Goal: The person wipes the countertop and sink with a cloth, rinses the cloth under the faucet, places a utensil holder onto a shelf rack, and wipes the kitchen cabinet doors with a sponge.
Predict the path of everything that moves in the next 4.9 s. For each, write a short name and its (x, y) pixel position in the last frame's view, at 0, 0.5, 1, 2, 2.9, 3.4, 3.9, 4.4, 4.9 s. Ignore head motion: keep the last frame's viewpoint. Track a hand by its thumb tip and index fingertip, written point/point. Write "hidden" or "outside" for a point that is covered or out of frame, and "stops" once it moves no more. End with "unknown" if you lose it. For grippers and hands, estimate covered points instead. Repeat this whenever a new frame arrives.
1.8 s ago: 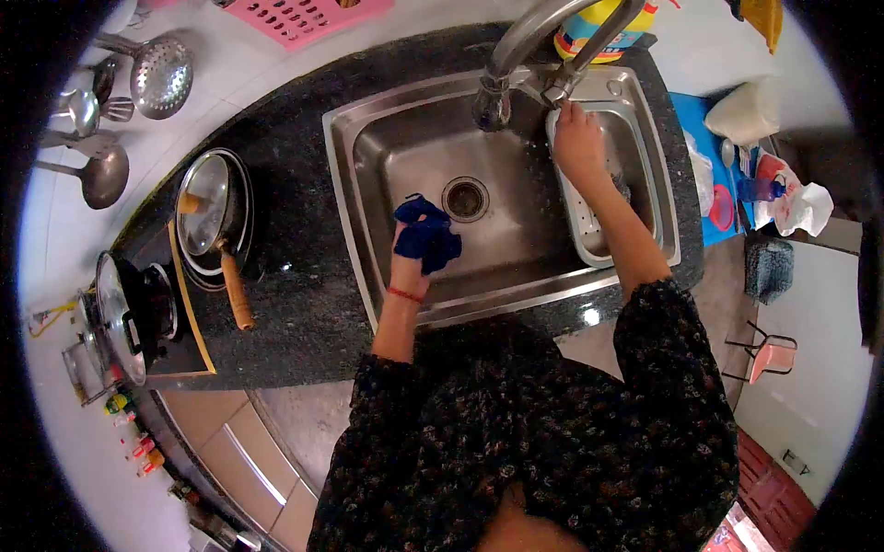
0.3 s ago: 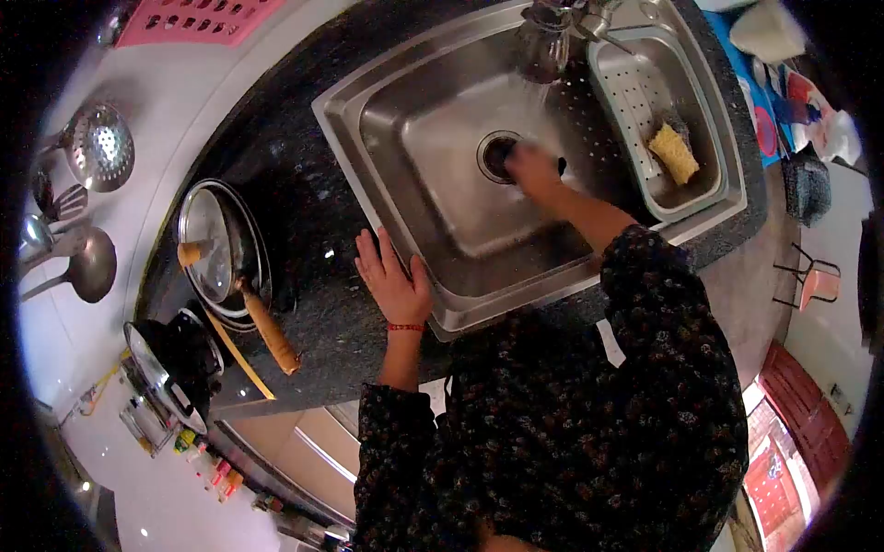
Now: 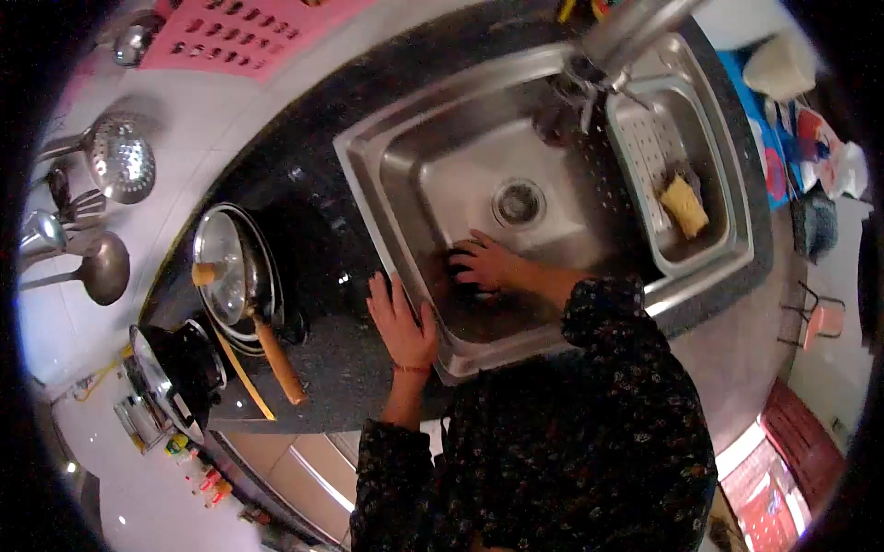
dark blue cloth: (463, 275) (546, 62) (357, 151) (473, 282) (574, 188) (497, 263) (491, 271) (587, 194) (556, 139)
left hand: (423, 302)/(394, 275) (421, 304)/(393, 274) (415, 302)/(393, 275) (412, 301)/(402, 291) stops
right hand: (473, 272)/(457, 261) (534, 70)/(559, 53) (360, 178)/(354, 156) (492, 314)/(472, 307) (587, 190)/(610, 175) (506, 249)/(507, 230) (510, 273)/(490, 271) (587, 234)/(585, 201) (550, 162)/(550, 141)

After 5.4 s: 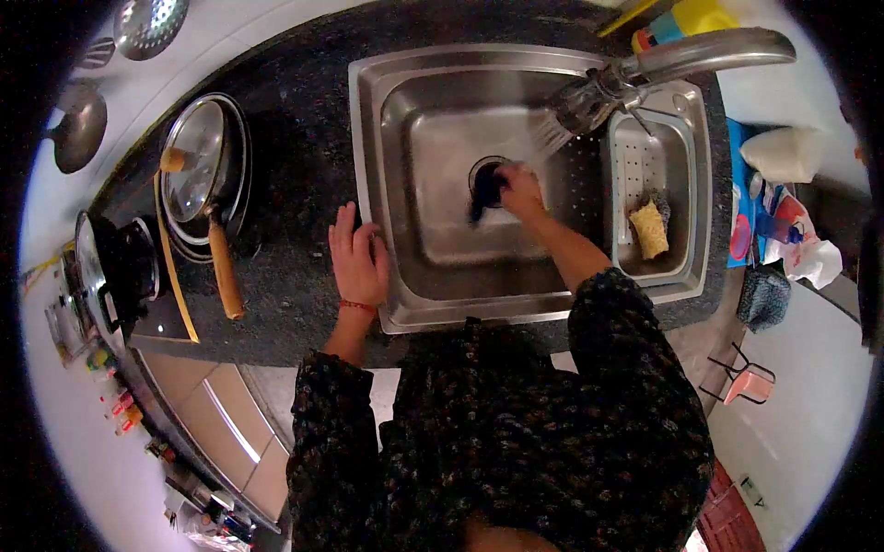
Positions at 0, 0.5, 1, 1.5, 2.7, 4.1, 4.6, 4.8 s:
dark blue cloth: (488, 188) (522, 171) (524, 165) (516, 147) (532, 162) hidden (544, 146) (560, 159)
left hand: (376, 240)/(374, 226) (498, 140)/(517, 146) (519, 131)/(539, 132) (490, 140)/(509, 147) (510, 113)/(533, 132) (541, 106)/(532, 115) (530, 110)/(530, 100) (554, 108)/(569, 98)
right hand: (501, 187)/(495, 167) (511, 180)/(532, 147) (521, 136)/(532, 129) (534, 123)/(546, 118) (544, 124)/(544, 116) (524, 170)/(537, 156) (569, 131)/(558, 108) (580, 119)/(543, 120)

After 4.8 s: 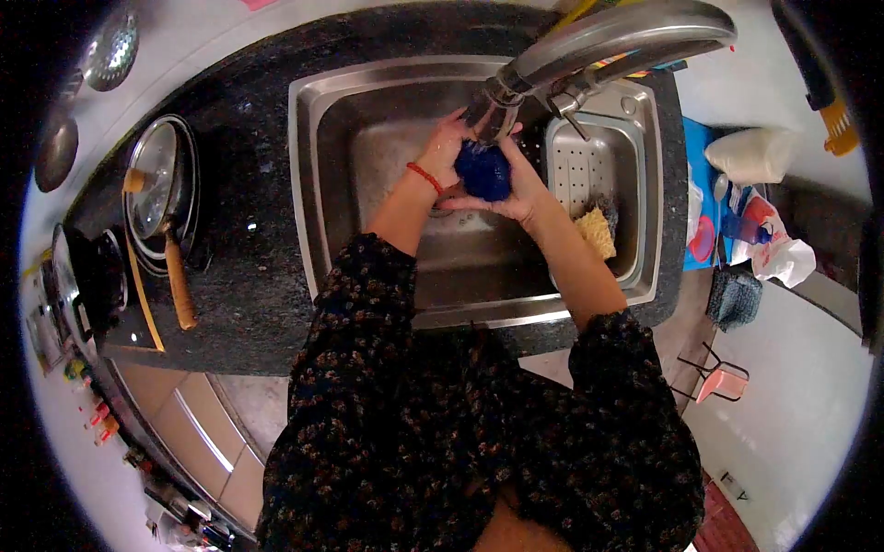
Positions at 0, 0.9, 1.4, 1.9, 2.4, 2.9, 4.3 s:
dark blue cloth: (483, 170) (466, 154) (472, 150) (480, 173) (482, 170) (483, 167) (405, 184)
left hand: (477, 118)/(495, 106) (462, 109)/(455, 102) (456, 117)/(456, 97) (497, 124)/(494, 115) (449, 100)/(453, 119) (465, 107)/(478, 113) (352, 124)/(362, 141)
right hand: (501, 127)/(468, 131) (452, 174)/(461, 145) (504, 130)/(489, 117) (463, 181)/(463, 177) (449, 177)/(460, 152) (513, 145)/(485, 138) (548, 138)/(549, 142)

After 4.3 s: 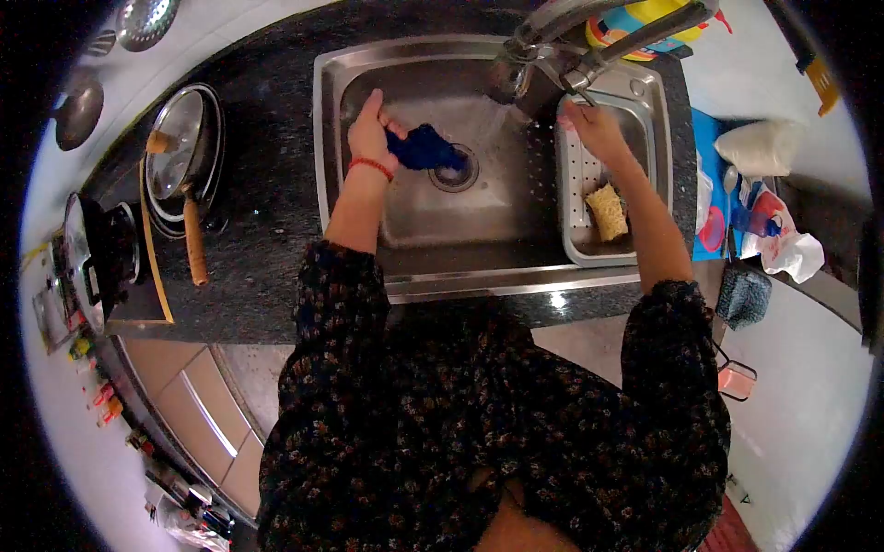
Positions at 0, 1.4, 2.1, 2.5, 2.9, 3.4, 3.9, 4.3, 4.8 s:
dark blue cloth: (425, 149) hidden (453, 415) (464, 472) (533, 529) (532, 544) (551, 541) (551, 533) (535, 517)
left hand: (376, 91)/(385, 107) (391, 151)/(403, 167) (416, 360)/(435, 350) (480, 450)/(494, 444) (535, 515)/(544, 515) (575, 545)/(579, 541) (570, 546)/(572, 539) (580, 545)/(576, 532) (547, 515)/(546, 505)
right hand: (561, 111)/(562, 118) (409, 237)/(414, 228) (479, 412)/(475, 382) (470, 462)/(494, 434) (543, 517)/(553, 510) (553, 538)/(568, 530) (577, 542)/(587, 532) (569, 521)/(589, 516) (559, 510)/(571, 501)

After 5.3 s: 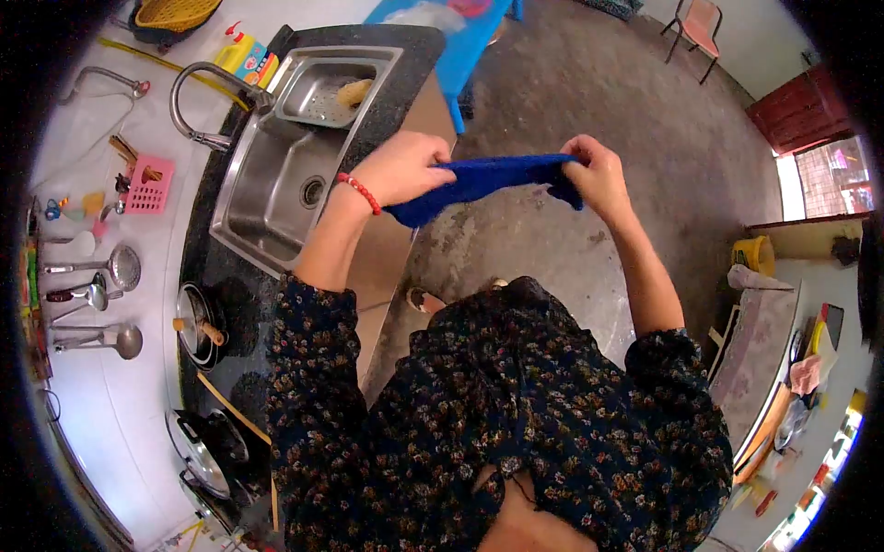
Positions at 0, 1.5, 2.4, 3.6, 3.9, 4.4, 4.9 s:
dark blue cloth: (486, 179) (436, 9) outside stops
left hand: (450, 172)/(437, 164) outside (495, 117)/(507, 102) (678, 305)/(686, 300) (684, 339)/(689, 332) (711, 366)/(713, 354) (753, 281)/(753, 266)
right hand: (571, 163)/(571, 148) outside (530, 249)/(529, 257) (539, 395)/(536, 395) (528, 389)/(524, 389) (651, 450)/(649, 451) (730, 385)/(727, 387)

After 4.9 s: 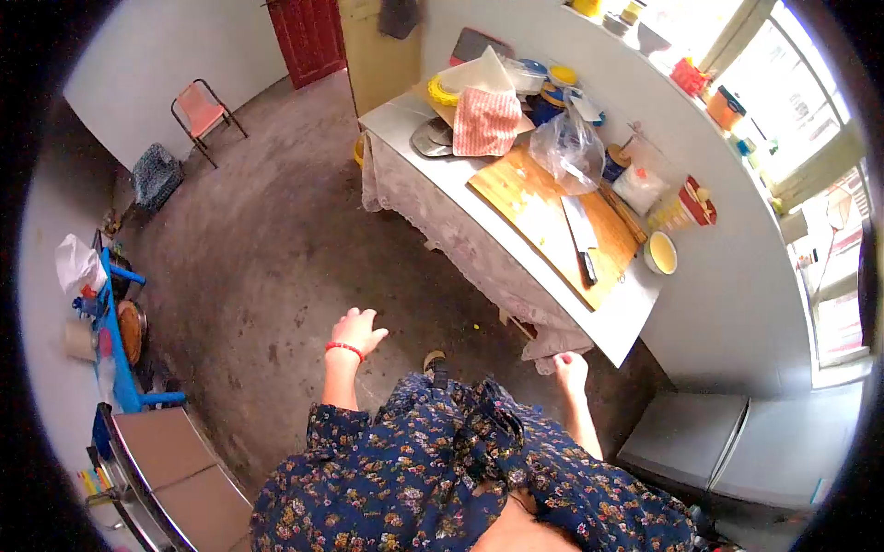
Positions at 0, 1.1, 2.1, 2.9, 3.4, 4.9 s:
pink and white zigzag towel: (486, 121) (485, 123) (481, 161) (523, 154) (540, 168) (573, 178)
left hand: (387, 332)/(373, 313) (431, 217)/(408, 202) (484, 153)/(484, 152) (520, 144)/(521, 144) (537, 170)/(539, 157) (639, 21)/outside
right hand: (557, 356)/(559, 359) (509, 124)/(518, 123) (484, 152)/(481, 162) (517, 135)/(497, 138) (525, 163)/(526, 172) (573, 402)/(570, 408)

